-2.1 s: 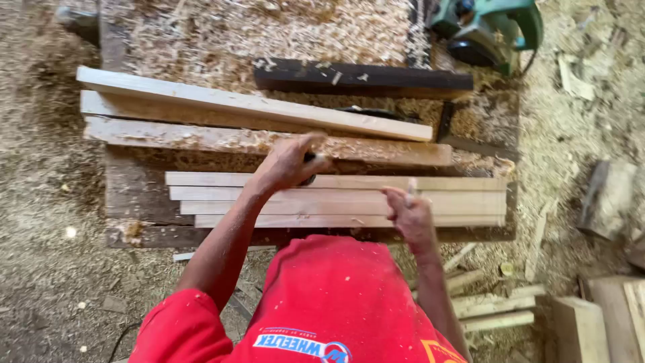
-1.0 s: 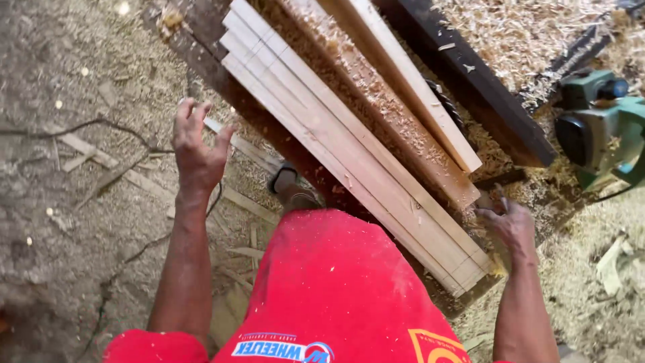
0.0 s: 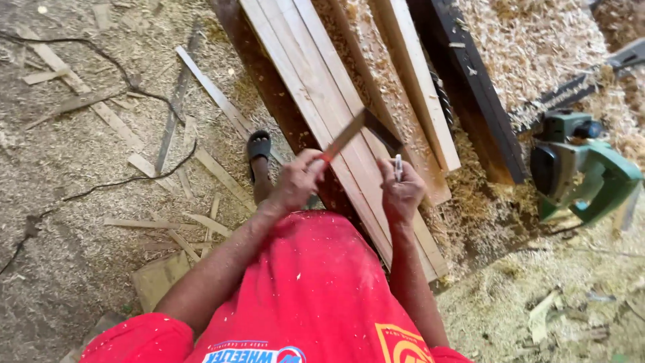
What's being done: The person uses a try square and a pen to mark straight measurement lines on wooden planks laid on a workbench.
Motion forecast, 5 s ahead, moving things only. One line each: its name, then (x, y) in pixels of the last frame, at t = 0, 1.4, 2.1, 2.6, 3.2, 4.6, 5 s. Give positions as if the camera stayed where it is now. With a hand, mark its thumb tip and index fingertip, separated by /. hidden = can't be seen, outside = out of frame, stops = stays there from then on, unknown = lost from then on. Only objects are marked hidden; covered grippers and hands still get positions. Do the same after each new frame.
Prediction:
try square with black handle: (350, 132) (364, 130) (364, 128) (363, 125) (365, 126) (341, 138) (344, 134)
white pen: (398, 167) (398, 138) (401, 132) (402, 126) (408, 129) (348, 111) (357, 106)
left hand: (321, 161)/(325, 158) (332, 143)/(316, 141) (331, 143)/(316, 148) (330, 138)/(324, 148) stops
right hand: (383, 160)/(384, 161) (396, 139)/(400, 136) (405, 134)/(401, 131) (404, 128)/(399, 128) (402, 128)/(402, 127) (330, 126)/(331, 125) (339, 120)/(339, 116)

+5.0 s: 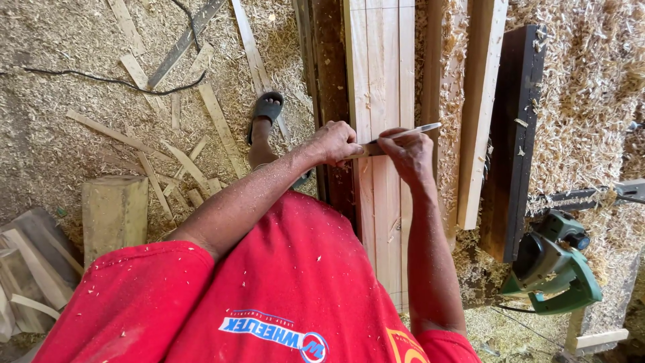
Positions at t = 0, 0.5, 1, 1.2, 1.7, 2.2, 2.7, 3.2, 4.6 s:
try square with black handle: (374, 149) (383, 146) (385, 145) (388, 144) (393, 146) (397, 149) (415, 129) (385, 126) (403, 112)
white pen: (405, 133) (431, 126) (432, 126) (442, 127) (453, 125) (450, 168) (412, 207) (396, 199) (401, 216)
left hand: (360, 148)/(351, 155) (360, 147)/(350, 153) (359, 147)/(350, 153) (360, 147)/(350, 152) (362, 148)/(352, 153) (363, 150)/(357, 151) (394, 172)/(395, 164) (399, 99)/(413, 53) (402, 80)/(411, 62)
right hand: (383, 139)/(382, 134) (403, 131)/(401, 128) (406, 133)/(404, 129) (415, 132)/(413, 126) (432, 131)/(424, 126) (427, 172)/(418, 173) (374, 195)/(370, 186) (376, 196)/(374, 191) (406, 200)/(404, 196)

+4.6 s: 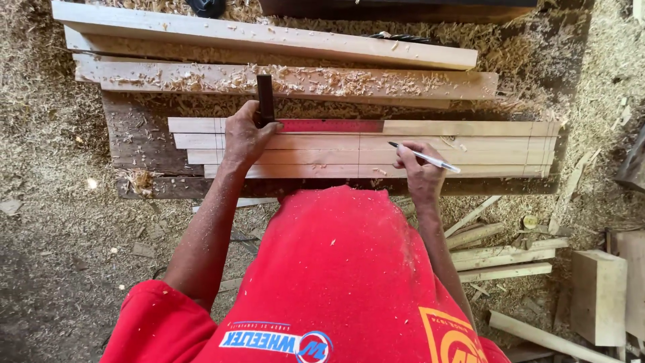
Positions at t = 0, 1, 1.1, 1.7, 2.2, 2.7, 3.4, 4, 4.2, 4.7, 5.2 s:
try square with black handle: (312, 126) (313, 127) (313, 127) (314, 126) (314, 128) (357, 142) (380, 138) (379, 139) stops
white pen: (424, 157) (410, 157) (407, 157) (403, 159) (443, 162) (383, 191) (397, 181) (392, 177) (392, 178) (422, 139) (403, 149)
left hand: (280, 125)/(267, 113) (279, 126)/(270, 112) (280, 126)/(269, 112) (280, 127)/(269, 114) (277, 128)/(272, 116) (348, 107)/(340, 106) (352, 106)/(350, 90) stops
right hand: (406, 146)/(404, 143) (397, 142)/(399, 139) (396, 143)/(397, 139) (391, 143)/(394, 138) (435, 144)/(426, 140) (379, 182)/(376, 177) (380, 178)/(373, 185) (377, 182)/(372, 176) (378, 180)/(372, 173) (417, 121)/(411, 112) (396, 136)/(392, 126)

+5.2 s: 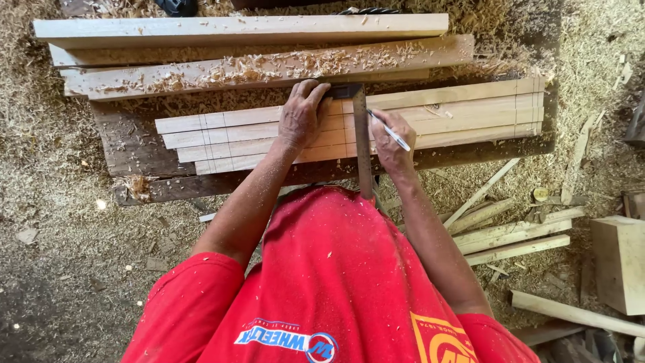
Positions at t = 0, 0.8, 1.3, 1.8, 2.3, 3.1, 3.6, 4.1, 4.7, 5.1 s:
try square with black handle: (361, 128) (361, 129) (361, 128) (358, 126) (320, 141) (224, 192) (275, 188) (334, 153) (369, 119) (370, 120)
white pen: (389, 131) (389, 156) (389, 169) (398, 172) (376, 185) (352, 193) (397, 157) (376, 183) (386, 162) (440, 160)
left hand: (329, 99)/(327, 83) (328, 100)/(326, 84) (322, 100)/(326, 84) (324, 95)/(322, 81) (278, 128)/(273, 107) (208, 227)/(227, 226) (261, 196)/(268, 204) (335, 136)/(331, 135) (336, 88)/(331, 72) (338, 90)/(338, 72)
right hand: (379, 119)/(375, 110) (381, 144)/(377, 137) (376, 153)/(374, 145) (381, 170)/(375, 178) (363, 184)/(354, 174) (345, 197)/(333, 166) (385, 158)/(388, 154) (371, 189)/(368, 190) (368, 166)/(366, 172) (436, 143)/(418, 152)

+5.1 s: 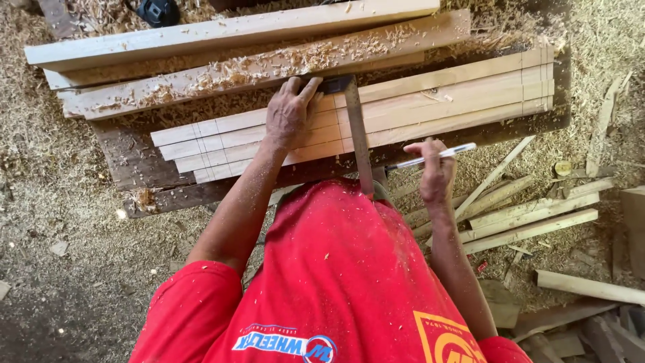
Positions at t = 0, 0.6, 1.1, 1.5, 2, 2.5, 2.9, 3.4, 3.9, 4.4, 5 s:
try square with black handle: (356, 121) (356, 122) (355, 121) (356, 120) (355, 118) (341, 120) (403, 113) (593, 21) (512, 7) stops
white pen: (431, 157) (391, 141) (387, 157) (389, 166) (394, 171) (384, 160) (422, 135) (632, 28) (618, 32) (573, 115) (582, 131)
left hand: (321, 94)/(319, 75) (319, 95)/(317, 76) (320, 93)/(318, 75) (319, 92)/(317, 73) (318, 91)/(317, 75) (297, 112)/(295, 100) (343, 123)/(345, 110) (227, 149)/(223, 137) (223, 177)/(218, 168) (244, 150)/(238, 140) (245, 155)/(240, 145)
right hand: (426, 140)/(409, 150) (379, 133)/(377, 122) (376, 147)/(374, 139) (381, 155)/(376, 145) (381, 159)/(376, 152) (369, 168)/(358, 167) (407, 148)/(406, 155) (581, 30)/(595, 8) (576, 41)/(572, 30) (546, 115)/(548, 114) (555, 130)/(556, 129)

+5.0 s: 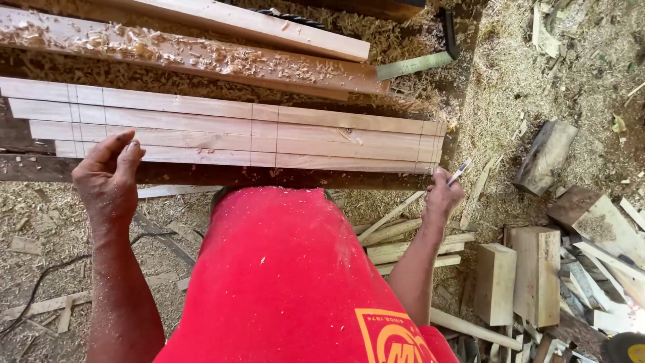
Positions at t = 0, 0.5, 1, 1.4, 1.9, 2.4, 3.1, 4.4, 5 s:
try square with black handle: (423, 64) (423, 64) (423, 64) (423, 64) (423, 64) (423, 64) (433, 70) (415, 149) (441, 153)
white pen: (456, 175) (448, 155) (453, 142) (450, 152) (475, 159) (473, 174) (424, 58) (424, 196) (481, 207)
bundle of pale wooden planks: (247, 134) (257, 143) (272, 139) (271, 141) (267, 126) (296, 133) (248, 107) stops
left hand: (136, 144)/(131, 132) (70, 149)/(15, 149) (75, 129)/(44, 136) (79, 129)/(56, 132) (9, 117)/outside (52, 121)/(8, 101) outside (404, 111)/(413, 97) (440, 117)/(450, 100)
right hand: (438, 171)/(439, 170) (444, 161)/(442, 178) (440, 138)/(447, 151) (433, 150)/(438, 161) (457, 151)/(462, 139) (463, 161)/(473, 149) (403, 68)/(405, 71) (410, 204)/(412, 187) (490, 200)/(468, 196)

